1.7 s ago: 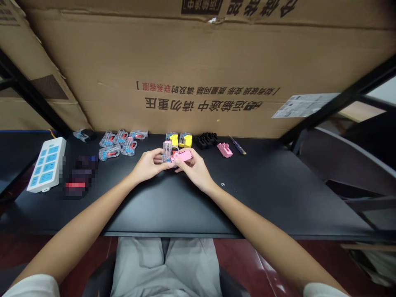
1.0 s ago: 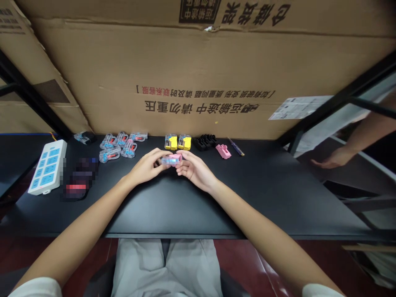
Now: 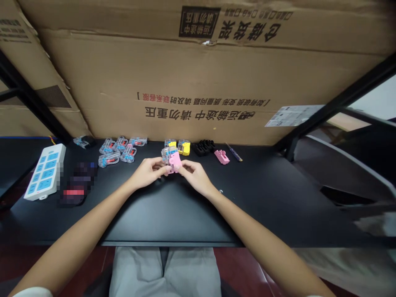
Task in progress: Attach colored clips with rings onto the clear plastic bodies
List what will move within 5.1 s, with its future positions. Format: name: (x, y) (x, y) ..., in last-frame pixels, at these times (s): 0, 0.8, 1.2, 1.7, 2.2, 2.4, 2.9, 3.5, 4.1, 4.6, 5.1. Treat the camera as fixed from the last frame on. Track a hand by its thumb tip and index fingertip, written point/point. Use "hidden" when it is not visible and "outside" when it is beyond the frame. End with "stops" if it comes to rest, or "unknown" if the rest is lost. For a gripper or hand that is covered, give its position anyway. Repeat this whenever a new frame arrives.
clear plastic body: (169, 155) (146, 152) (149, 149) (154, 145) stops
pink clip: (176, 162) (152, 154) (155, 152) (159, 146) stops
clear plastic body: (129, 153) (129, 153) (129, 153) (129, 153) (137, 160) (140, 163) (151, 171) (144, 162) stops
pink clip: (222, 157) (222, 157) (222, 157) (222, 157) (222, 157) (222, 157) (221, 153) (172, 165) (168, 177) (165, 173) (166, 174)
left hand: (172, 167)/(169, 167) (149, 153)/(149, 148) (150, 155)/(152, 153) (158, 161)/(159, 147) (139, 152)/(142, 142) (136, 151)/(137, 145) (155, 165)/(159, 164) (178, 181)/(176, 157) (168, 192)/(170, 172) (165, 185)/(167, 168) (166, 185)/(169, 168)
right hand: (175, 164)/(175, 169) (171, 170)/(168, 176) (172, 171)/(169, 176) (172, 172)/(169, 176) (175, 171)/(168, 166) (175, 172)/(168, 168) (220, 151)/(223, 144) (172, 169)/(174, 157) (176, 170)/(172, 167) (176, 168)/(174, 173) (170, 172)/(168, 171)

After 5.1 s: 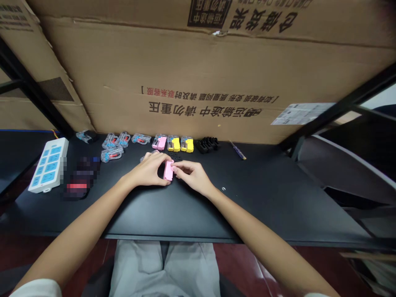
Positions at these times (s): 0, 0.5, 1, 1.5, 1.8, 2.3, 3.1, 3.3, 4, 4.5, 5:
clear plastic body: (145, 158) (145, 158) (145, 158) (145, 158) (145, 158) (145, 158) (145, 158) (145, 158) (145, 158) (145, 158) (153, 165)
pink clip: (168, 171) (169, 171) (170, 171) (163, 162) (165, 166) (167, 167) (170, 175) (171, 175) (172, 176) (175, 179) (177, 177)
left hand: (168, 181)/(171, 165) (170, 181)/(172, 165) (171, 182)/(174, 166) (164, 173)/(164, 155) (167, 177)/(167, 160) (169, 178)/(170, 161) (170, 186)/(177, 169) (171, 185)/(177, 166) (173, 187)/(176, 145) (170, 188)/(179, 162) (158, 171)/(144, 170)
right hand: (172, 168)/(170, 168) (172, 168)/(173, 168) (173, 168)/(177, 161) (175, 171)/(168, 165) (177, 172)/(168, 170) (173, 167)/(173, 165) (172, 172)/(172, 171) (173, 171)/(172, 169) (172, 171)/(169, 171) (174, 172)/(173, 173) (176, 184)/(170, 174)

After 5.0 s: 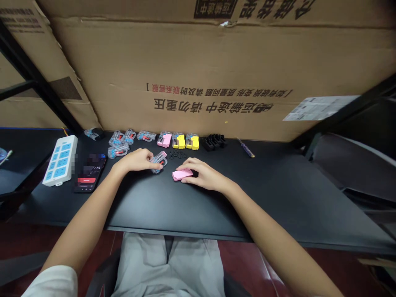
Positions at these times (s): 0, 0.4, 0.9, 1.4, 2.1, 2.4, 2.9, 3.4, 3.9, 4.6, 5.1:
clear plastic body: (158, 162) (164, 145) (171, 151) (174, 152) stops
pink clip: (182, 174) (186, 159) (191, 151) (189, 154) (188, 154) (189, 155) (188, 157) stops
left hand: (163, 168)/(149, 167) (169, 149)/(165, 155) (176, 159)/(175, 155) (178, 161)/(177, 158) (180, 163)/(178, 161) (180, 162)/(178, 160) (180, 162)/(178, 159) (181, 164)/(178, 162) (180, 163)/(177, 161) (182, 165)/(177, 164) (182, 165)/(178, 156)
right hand: (181, 181)/(175, 171) (187, 154)/(182, 162) (186, 156)/(186, 152) (182, 160)/(184, 153) (181, 160)/(187, 145) (180, 160)/(188, 146) (180, 160)/(187, 150) stops

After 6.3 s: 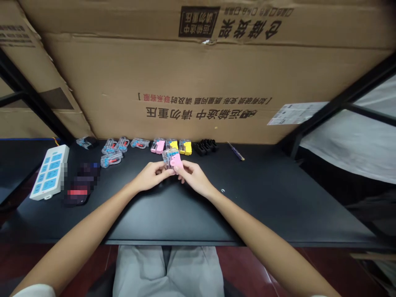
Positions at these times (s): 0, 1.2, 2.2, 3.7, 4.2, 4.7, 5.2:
clear plastic body: (170, 158) (168, 160) (168, 157) (145, 144) stops
pink clip: (176, 163) (175, 163) (174, 158) (150, 146) stops
clear plastic body: (140, 143) (140, 142) (152, 180) (153, 176) (155, 169) hidden hidden
black clip: hidden hidden hidden hidden (201, 154) (180, 154) (169, 164)
left hand: (174, 168)/(168, 173) (143, 156)/(146, 145) (168, 170)/(166, 154) (158, 167)/(154, 168) (155, 169)/(158, 166) (173, 173)/(168, 148) (173, 175)/(169, 154)
right hand: (174, 164)/(176, 170) (176, 163)/(175, 172) (173, 164)/(169, 161) (199, 157)/(197, 147) (198, 158)/(197, 152) (182, 160)/(187, 154) (171, 170)/(176, 168)

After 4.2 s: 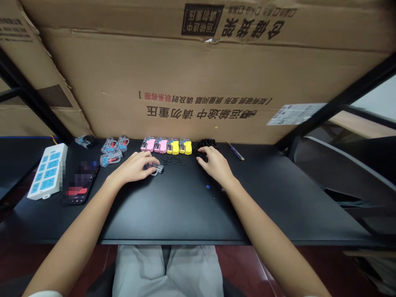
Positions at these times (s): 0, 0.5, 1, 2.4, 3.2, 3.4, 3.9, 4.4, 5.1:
clear plastic body: (155, 169) hidden hidden (146, 159) stops
black clip: (202, 154) (181, 154) (170, 164) (173, 178) (173, 179) (172, 180) (175, 181) (177, 180) (174, 177)
left hand: (156, 168)/(159, 166) (174, 173)/(169, 148) (173, 175)/(170, 154) (174, 190)/(177, 172) (170, 189)/(177, 171) (171, 191)/(176, 174) (172, 195)/(175, 176) (177, 195)/(178, 171) (173, 182)/(172, 175)
right hand: (199, 158)/(197, 152) (183, 159)/(188, 153) (172, 169)/(177, 167) (173, 174)/(174, 173) (183, 162)/(180, 159) (182, 167)/(176, 160) (182, 169)/(181, 168) (185, 170)/(182, 169) (190, 167)/(185, 168)

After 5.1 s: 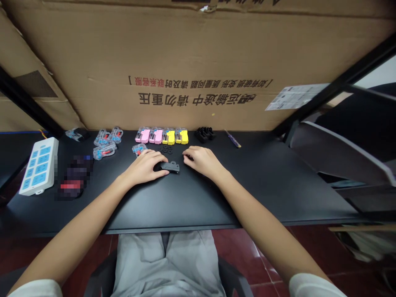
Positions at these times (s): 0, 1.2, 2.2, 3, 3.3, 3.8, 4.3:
clear plastic body: (139, 149) (139, 149) (139, 149) (146, 155) (148, 160) (148, 166) (149, 151)
black clip: (170, 167) (172, 168) (172, 167) (164, 165) (167, 167) (160, 171) (164, 166)
left hand: (169, 172)/(168, 165) (170, 173)/(170, 165) (170, 172)/(169, 165) (137, 148)/(143, 148) (141, 151)/(143, 151) (154, 172)/(143, 171) (156, 154)/(149, 156)
right hand: (186, 156)/(182, 158) (171, 163)/(174, 164) (169, 162)/(173, 160) (174, 164)/(162, 158) (173, 166)/(161, 163) (172, 173)/(158, 165) (170, 167)/(163, 159)

